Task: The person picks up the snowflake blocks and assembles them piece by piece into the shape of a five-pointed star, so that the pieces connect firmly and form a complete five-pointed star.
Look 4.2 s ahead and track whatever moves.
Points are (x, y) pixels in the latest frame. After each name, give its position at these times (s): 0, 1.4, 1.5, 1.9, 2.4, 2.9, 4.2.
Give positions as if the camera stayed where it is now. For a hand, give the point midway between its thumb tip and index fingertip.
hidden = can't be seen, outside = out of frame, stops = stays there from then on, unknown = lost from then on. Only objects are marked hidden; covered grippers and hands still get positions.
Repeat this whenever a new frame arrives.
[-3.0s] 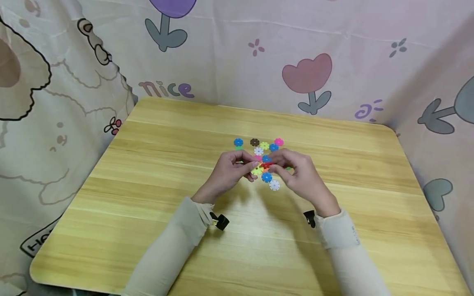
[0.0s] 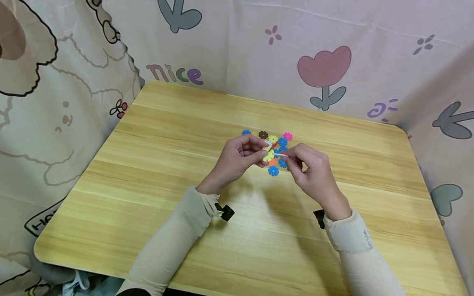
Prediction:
yellow snowflake block: (268, 154) (269, 157) (269, 157) (267, 156) (268, 158) (225, 154) (212, 159)
red snowflake block: (273, 146) (276, 149) (275, 149) (274, 148) (275, 149) (232, 148) (220, 158)
white snowflake block: (281, 155) (283, 156) (281, 156) (279, 156) (278, 157) (233, 155) (216, 164)
left hand: (263, 150) (264, 153) (264, 152) (264, 152) (264, 152) (223, 149) (207, 152)
right hand: (278, 160) (281, 162) (279, 162) (275, 163) (272, 162) (281, 163) (277, 171)

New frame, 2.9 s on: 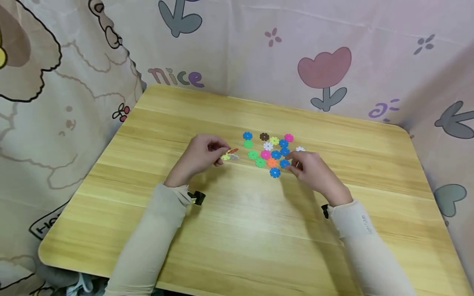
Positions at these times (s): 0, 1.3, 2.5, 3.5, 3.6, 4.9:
yellow snowflake block: (226, 156) (213, 161) (198, 150) stops
red snowflake block: (233, 150) (221, 160) (197, 157) stops
white snowflake block: (234, 157) (217, 166) (191, 154) stops
blue snowflake block: (284, 164) (286, 170) (287, 175) (269, 157) stops
blue snowflake block: (275, 173) (275, 173) (275, 173) (273, 173) (273, 174) (281, 152)
left hand: (224, 151) (208, 154) (195, 139) (261, 160) (261, 159) (266, 154)
right hand: (283, 165) (278, 172) (281, 173) (272, 172) (268, 174) (279, 155)

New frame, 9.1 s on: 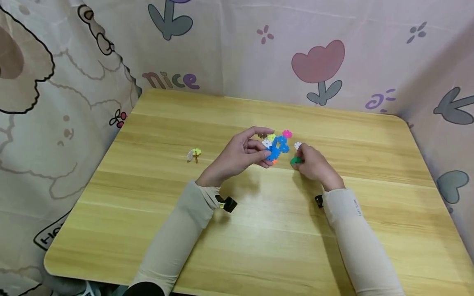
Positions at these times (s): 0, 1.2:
dark green snowflake block: (295, 161) (285, 146)
right hand: (291, 161) (282, 150)

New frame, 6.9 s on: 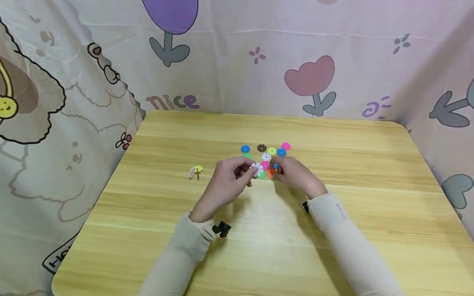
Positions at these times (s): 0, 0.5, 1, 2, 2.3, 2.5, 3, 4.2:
white snowflake block: (257, 169) (266, 179) (268, 184) (268, 185) (270, 184) (270, 184) (271, 186) (262, 187)
orange snowflake block: (270, 173) (274, 173) (282, 176) (281, 178) (282, 178) (282, 178) (281, 180) (271, 179)
left hand: (255, 170) (263, 181) (266, 182) (264, 180) (266, 178) (266, 178) (268, 180) (259, 180)
right hand: (267, 173) (269, 175) (277, 180) (278, 183) (279, 183) (279, 183) (278, 186) (275, 176)

